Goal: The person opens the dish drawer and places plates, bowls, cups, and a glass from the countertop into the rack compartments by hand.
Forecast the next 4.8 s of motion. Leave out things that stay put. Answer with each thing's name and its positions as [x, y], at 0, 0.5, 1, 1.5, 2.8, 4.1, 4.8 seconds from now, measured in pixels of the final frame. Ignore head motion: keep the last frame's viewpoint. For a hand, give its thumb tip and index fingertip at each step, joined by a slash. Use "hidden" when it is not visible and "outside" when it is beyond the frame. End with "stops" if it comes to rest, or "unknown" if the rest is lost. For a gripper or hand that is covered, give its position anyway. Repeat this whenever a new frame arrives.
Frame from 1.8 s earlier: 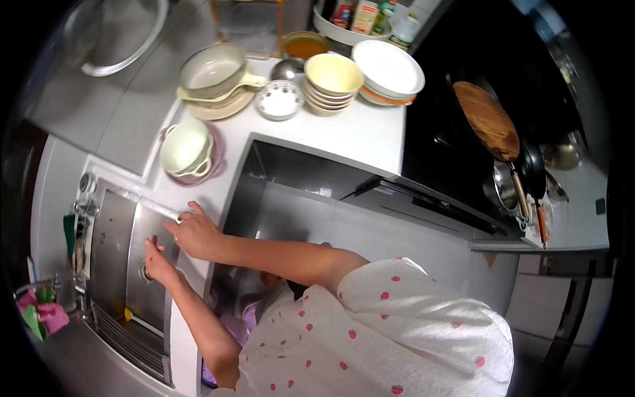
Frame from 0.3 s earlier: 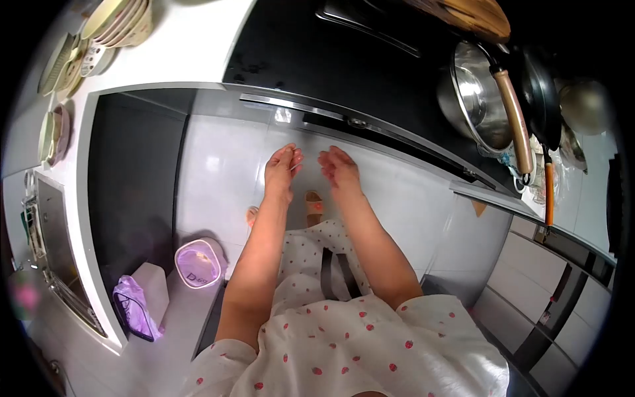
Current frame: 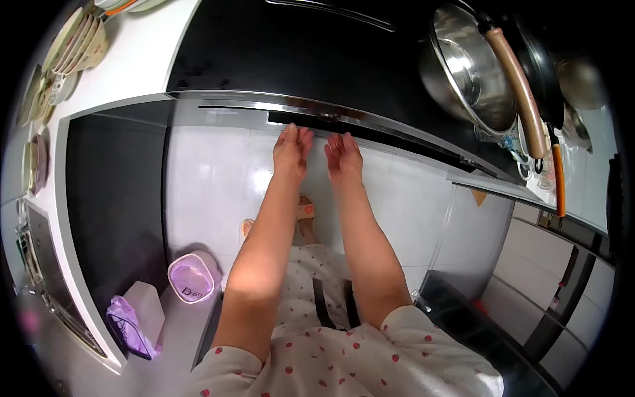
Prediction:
steel dish drawer: [349, 123] [345, 139] [348, 159] [347, 163] [342, 177] stops
small purple bowl: hidden [310, 125] [310, 125] [310, 125] [296, 122] [294, 132] [295, 132]
left hand: [292, 125]/[299, 125] [295, 148]/[303, 150] [287, 183]/[298, 184] [290, 186]/[295, 195] [282, 140]/[279, 134] [280, 136]/[270, 138] [275, 129]/[266, 130]
right hand: [348, 135]/[344, 133] [353, 158]/[344, 158] [348, 193]/[340, 192] [343, 195]/[337, 200] [312, 132]/[318, 129] [310, 133]/[315, 122] [309, 129]/[315, 119]

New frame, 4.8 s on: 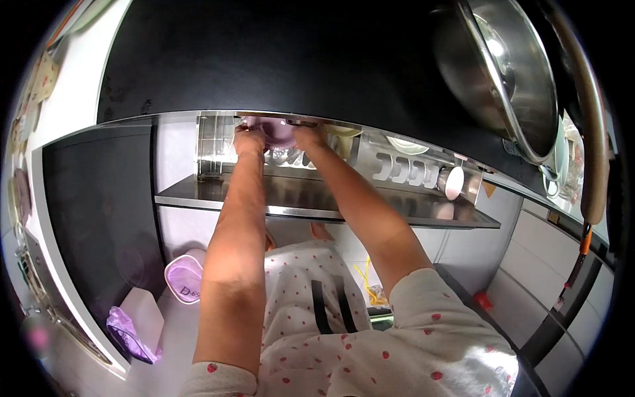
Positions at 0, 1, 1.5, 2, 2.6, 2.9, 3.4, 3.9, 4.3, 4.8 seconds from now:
small purple bowl: [277, 131] [383, 169] [387, 169] [393, 171] stops
clear glass bowl: [280, 149] [280, 149] [280, 149] [280, 149] [291, 138] [361, 149] [416, 145] [415, 133] stops
yellow bowl with handle: [342, 132] [342, 132] [342, 132] [342, 132] [342, 132] [342, 132] [342, 132] [342, 132] [342, 132] [353, 118]
left hand: [256, 128]/[247, 128] [352, 162]/[347, 153] [347, 162]/[343, 154] [316, 149]/[315, 149] [271, 133]/[253, 117] [330, 130]/[318, 122] [392, 137]/[389, 129] [392, 134]/[389, 115] [379, 133]/[382, 125] [342, 147]/[343, 138]
right hand: [294, 126]/[302, 113] [392, 165]/[395, 159] [392, 167]/[394, 169] [328, 144]/[333, 137] [315, 145]/[314, 146] [386, 152]/[383, 152] [429, 155]/[425, 155] [431, 148]/[424, 146] [430, 145]/[424, 149] [381, 136]/[381, 145]

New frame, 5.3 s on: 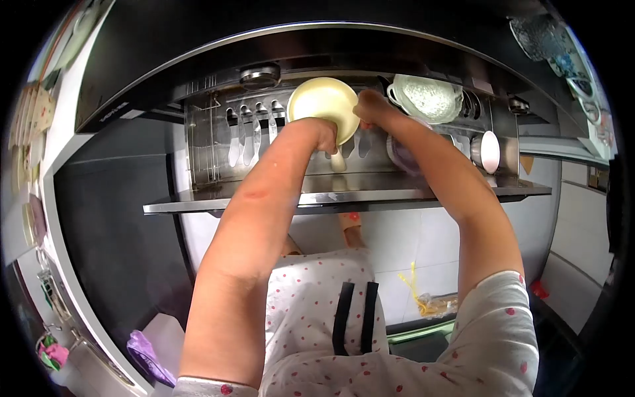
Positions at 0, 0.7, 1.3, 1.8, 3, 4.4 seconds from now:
yellow bowl with handle: [323, 109] [294, 111] [221, 117] [208, 129] [211, 125] [196, 131]
left hand: [333, 153]/[330, 142] [326, 146]/[320, 138] [235, 129]/[238, 121] [202, 127]/[204, 125] [215, 116]/[212, 114] [132, 185]/[146, 194]
right hand: [357, 109]/[358, 118] [323, 108]/[334, 117] [230, 110]/[256, 86] [204, 117]/[222, 94] [245, 128]/[243, 104] [140, 205]/[124, 156]

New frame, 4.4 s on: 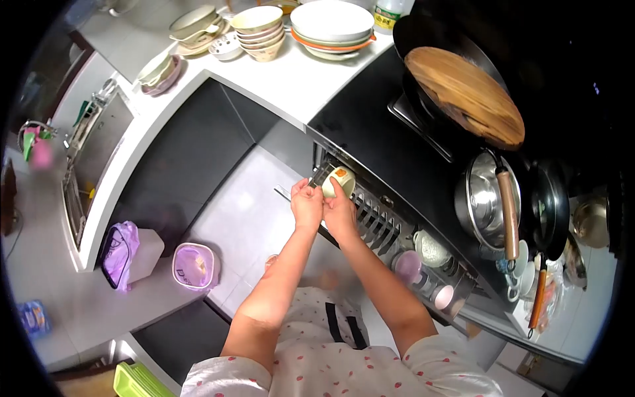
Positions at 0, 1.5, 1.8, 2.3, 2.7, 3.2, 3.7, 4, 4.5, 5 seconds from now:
large white deep plate: [331, 21] [332, 18] [329, 12] [321, 10] [274, 116] [308, 215] [368, 232] [371, 227] [364, 213] [364, 202]
left hand: [317, 188]/[319, 197] [309, 29]/[306, 28] [305, 25]/[301, 16] [293, 34]/[283, 16] [230, 125]/[231, 111] [274, 214]/[271, 195] [354, 246]/[353, 222] [367, 250]/[372, 240] [368, 237]/[365, 229] [360, 220]/[357, 209]
right hand: [325, 204]/[333, 179] [343, 37]/[372, 44] [345, 33]/[373, 34] [343, 46]/[375, 38] [294, 158]/[334, 136] [323, 244]/[347, 229] [386, 249]/[391, 240] [390, 235]/[394, 231] [380, 212]/[391, 206] [366, 197]/[373, 204]

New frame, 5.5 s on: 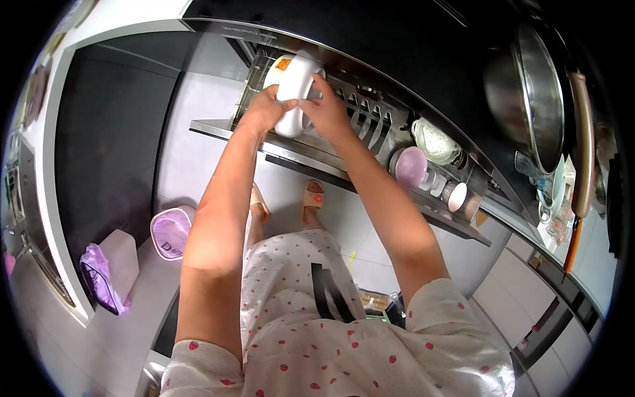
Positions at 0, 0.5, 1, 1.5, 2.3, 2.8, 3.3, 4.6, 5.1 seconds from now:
large white deep plate: [299, 93] [293, 87] [283, 92] stops
green plate: hidden hidden hidden hidden hidden hidden outside [213, 126] [341, 158]
orange-rimmed patterned plate: hidden hidden hidden hidden hidden hidden [184, 9] outside outside
left hand: [299, 102]/[293, 94] [281, 95]/[262, 81] outside unknown
right hand: [299, 103]/[315, 75] [292, 114]/[300, 90] outside unknown

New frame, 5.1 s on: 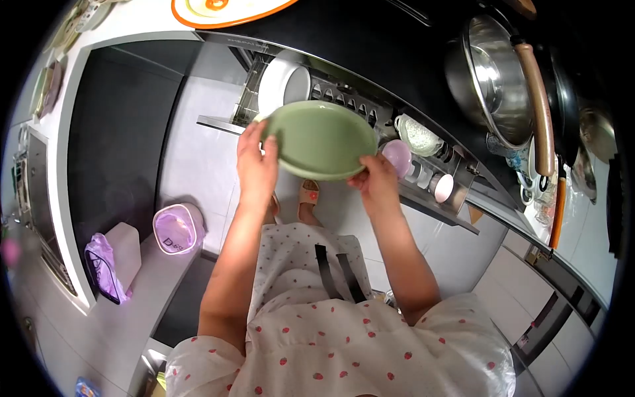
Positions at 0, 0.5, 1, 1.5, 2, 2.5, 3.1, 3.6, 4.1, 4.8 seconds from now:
green plate: [319, 140] [332, 114] [316, 92] [300, 86] [289, 104] stops
orange-rimmed patterned plate: [230, 6] [230, 6] [230, 6] [230, 6] outside [226, 37] [339, 146] [346, 122] [333, 111] [309, 92]
left hand: [272, 137]/[260, 121] [331, 141]/[332, 131] [316, 117]/[313, 117] [296, 107]/[290, 110] [175, 15]/[171, 20] [188, 82]/[179, 80] [305, 166]/[290, 156] [348, 152]/[345, 145] [340, 137]/[339, 137] [306, 109]/[300, 113]
right hand: [364, 156]/[357, 151] [346, 118]/[354, 115] [310, 97]/[326, 85] [301, 105]/[309, 85] outside [283, 50]/[291, 33] [376, 166]/[379, 148] [368, 125]/[372, 117] [345, 115]/[359, 101] [306, 105]/[323, 87]

